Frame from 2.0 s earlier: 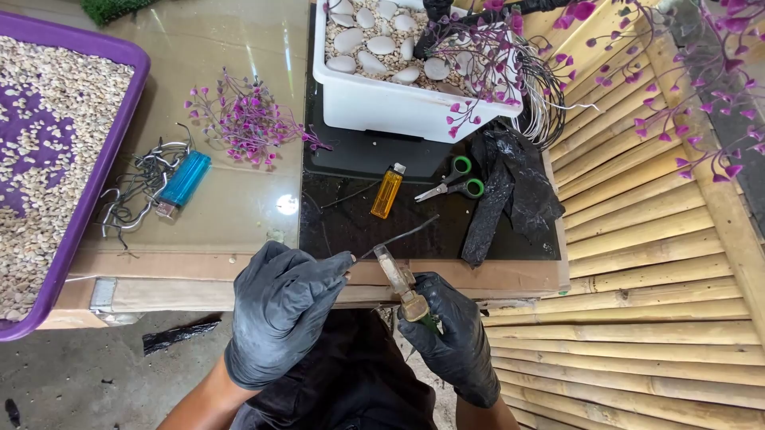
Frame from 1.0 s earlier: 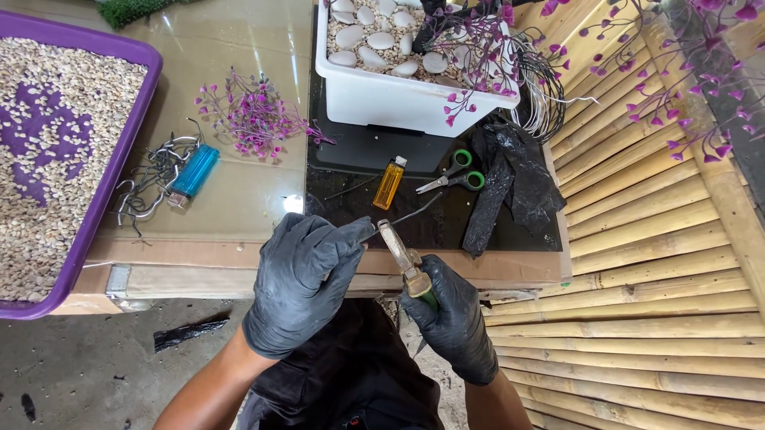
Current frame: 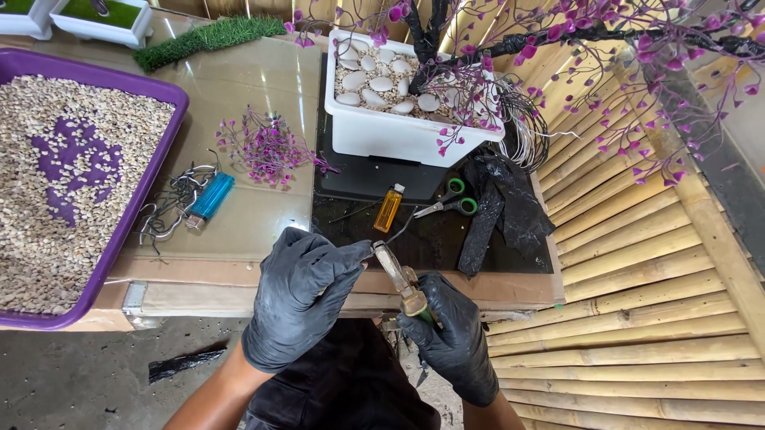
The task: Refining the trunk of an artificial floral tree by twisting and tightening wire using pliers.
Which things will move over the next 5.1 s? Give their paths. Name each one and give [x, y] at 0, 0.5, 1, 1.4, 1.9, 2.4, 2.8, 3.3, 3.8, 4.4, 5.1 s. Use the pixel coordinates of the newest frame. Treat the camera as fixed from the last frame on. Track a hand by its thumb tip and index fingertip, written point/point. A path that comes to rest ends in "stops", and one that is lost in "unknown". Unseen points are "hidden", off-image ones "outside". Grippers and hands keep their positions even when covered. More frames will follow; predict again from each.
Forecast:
green-handled pliers: [411, 297] [406, 296] [410, 290] [413, 292] [414, 295] [424, 294] [432, 286] [432, 286] [439, 285] [444, 289] [430, 290]
left hand: [354, 256]/[369, 241] [351, 256]/[361, 244] [351, 255]/[362, 244] [354, 257]/[367, 239] [355, 265]/[369, 246] [357, 268]/[364, 250] [338, 265]/[337, 271] [342, 267]/[344, 256] [340, 269]/[342, 262] [336, 271]/[338, 265] [352, 255]/[388, 233]
right hand: [405, 307]/[409, 305] [397, 309]/[402, 292] [403, 304]/[410, 298] [406, 302]/[413, 302] [404, 307]/[409, 290] [415, 303]/[416, 288] [424, 296]/[426, 270] [424, 297]/[427, 290] [430, 298]/[432, 291] [436, 302]/[432, 293] [423, 300]/[426, 296]

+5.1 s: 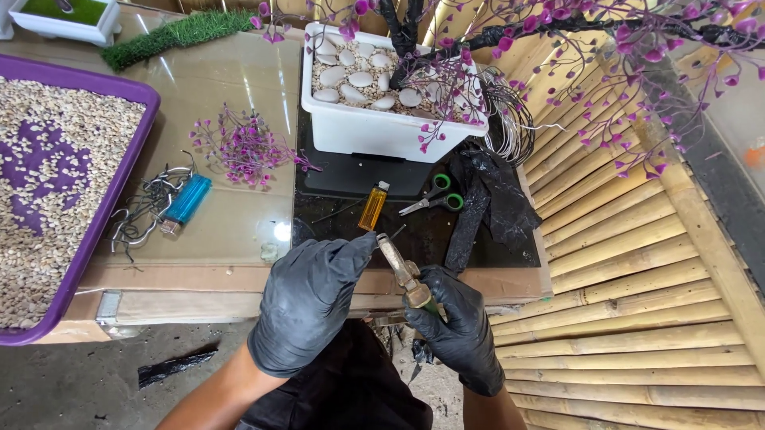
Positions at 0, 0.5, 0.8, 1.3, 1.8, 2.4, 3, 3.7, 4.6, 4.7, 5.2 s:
green-handled pliers: [415, 290] [417, 292] [415, 293] [410, 295] [406, 295] [406, 294] [405, 292] [415, 286] [419, 277] stops
left hand: [333, 257]/[369, 234] [325, 258]/[369, 234] [334, 261]/[367, 233] [334, 252]/[368, 232] [341, 263]/[362, 237] [342, 254]/[361, 235] [335, 255]/[355, 236] [323, 261]/[341, 243] [328, 249]/[323, 243] [323, 246]/[312, 254] [312, 263]/[303, 255]
right hand: [407, 300]/[410, 297] [410, 304]/[417, 307] [413, 294]/[406, 296] [407, 298]/[398, 288] [403, 297]/[400, 305] [401, 299]/[398, 293] [397, 301]/[402, 296] [406, 300]/[421, 272] [410, 282]/[412, 278] [413, 280]/[413, 269] [410, 286]/[411, 268]

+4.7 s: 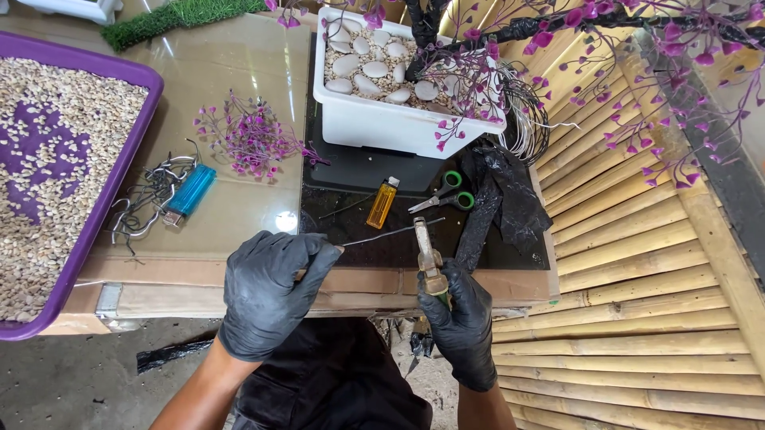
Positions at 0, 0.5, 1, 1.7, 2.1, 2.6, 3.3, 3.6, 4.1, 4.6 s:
green-handled pliers: [434, 278] [432, 281] [427, 283] [421, 278] [425, 275] [421, 276] stops
thin dark wire piece: [380, 235] [371, 245] [366, 248] [362, 243] [332, 223] [340, 213] stops
thin dark wire piece: hidden hidden hidden hidden hidden hidden hidden [166, 126] [139, 123] [239, 257]
left hand: [333, 246]/[322, 254] [321, 263]/[312, 255] [312, 258]/[308, 258] [320, 256]/[321, 246] [301, 241]/[293, 238] [310, 213]/[284, 197] [168, 136]/[154, 139] [154, 121]/[154, 120] [106, 119]/[110, 151] [222, 252]/[211, 253]
right hand: [423, 283]/[424, 271] [421, 288]/[422, 270] [417, 293]/[417, 276] [418, 283]/[416, 281] [423, 287]/[420, 283] [423, 285]/[417, 291] [419, 289]/[416, 289] [421, 291]/[416, 289] [417, 291]/[425, 303] [417, 291]/[415, 289]

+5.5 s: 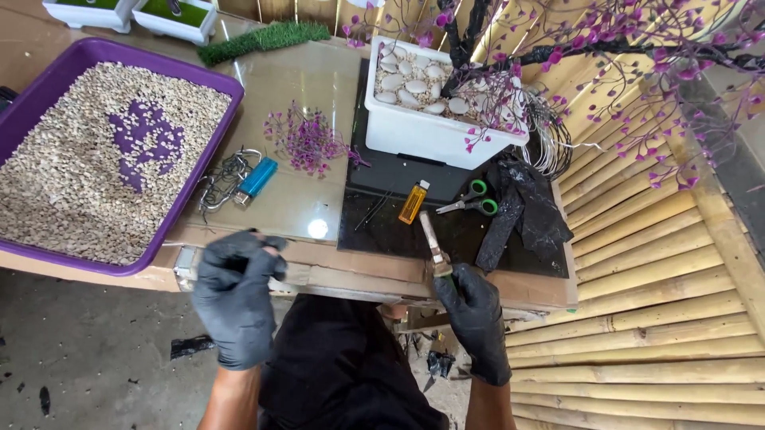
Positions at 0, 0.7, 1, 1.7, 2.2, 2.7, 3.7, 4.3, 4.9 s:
green-handled pliers: [441, 265] [452, 267] [448, 263] [436, 257] [438, 267] [448, 256] [462, 259] [461, 250] [459, 250]
thin dark wire piece: [268, 248] [396, 244] [395, 248] [375, 262] [367, 256] [358, 244] [378, 244] stops
left hand: [273, 250]/[260, 247] [390, 248]/[383, 236] [392, 245]/[389, 237] [384, 261]/[381, 232] [364, 261]/[381, 246] [356, 253]/[373, 228] [322, 245]/[374, 219] [342, 250]/[376, 223] [353, 250]/[379, 224]
right hand: [440, 276]/[444, 292] [439, 277]/[449, 268] [433, 277]/[442, 268] [426, 272]/[433, 261] [437, 286]/[439, 274] [447, 279]/[451, 259] [463, 273]/[478, 261] [457, 263]/[467, 246] [460, 258]/[474, 250]

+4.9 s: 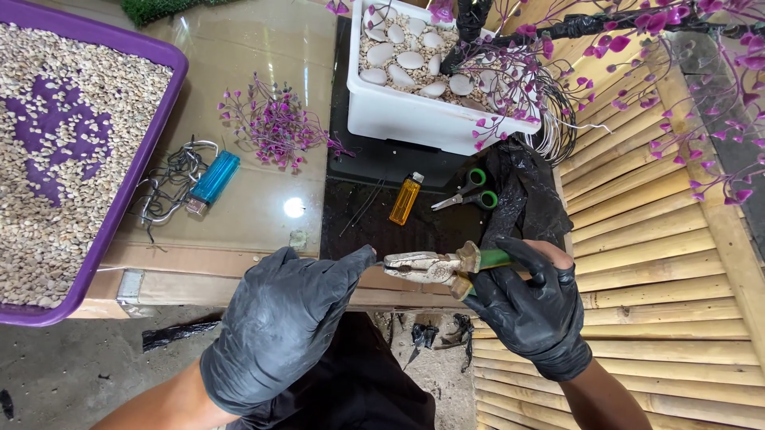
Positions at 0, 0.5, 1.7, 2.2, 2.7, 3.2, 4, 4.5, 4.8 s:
green-handled pliers: [463, 270] [461, 273] [464, 290] [467, 288] [470, 286] [467, 281] [463, 274] stops
thin dark wire piece: [372, 264] [372, 265] [367, 290] [367, 291] [363, 287] [362, 276] stops
left hand: [338, 281]/[370, 250] [333, 285]/[369, 252] [292, 292]/[362, 277] [302, 294]/[359, 280] [301, 283]/[350, 261] [288, 280]/[344, 254] [295, 292]/[349, 264] stops
right hand: [464, 280]/[479, 271] [468, 291]/[471, 267] [489, 298]/[492, 276] [495, 297]/[483, 282] [490, 295]/[498, 276] [480, 286]/[502, 259] [490, 279]/[479, 270] [487, 283]/[474, 274] [495, 283]/[477, 271]

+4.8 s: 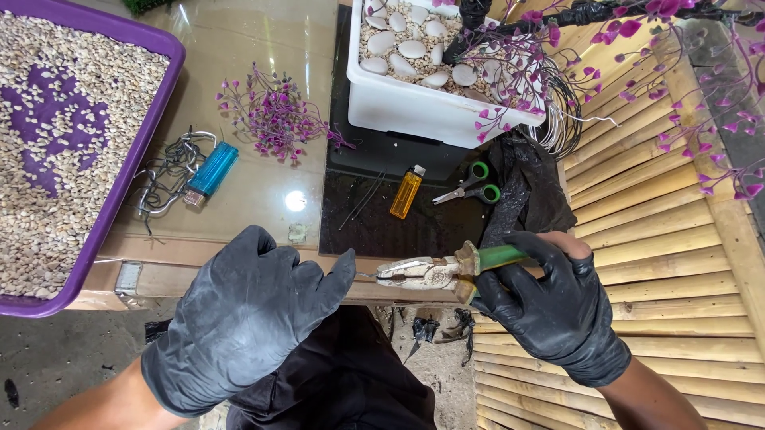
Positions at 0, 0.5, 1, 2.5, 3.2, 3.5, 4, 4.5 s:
green-handled pliers: [464, 271] [464, 280] [469, 290] [465, 287] [461, 283] [465, 284] [468, 283] [456, 292]
thin dark wire piece: [361, 275] [363, 279] [366, 291] [361, 289] [364, 285] [364, 287] [363, 289] [356, 292]
left hand: [292, 281]/[350, 254] [289, 265]/[354, 255] [298, 272]/[358, 265] [302, 285]/[350, 263] [301, 283]/[354, 262] [307, 287]/[354, 265] [307, 290]/[355, 264] [298, 274]/[347, 255]
right hand: [497, 278]/[479, 265] [493, 292]/[479, 273] [489, 294]/[502, 271] [476, 301]/[482, 283] [481, 283]/[489, 272] [487, 283]/[501, 267] [499, 293]/[488, 279] [477, 303]/[476, 280]

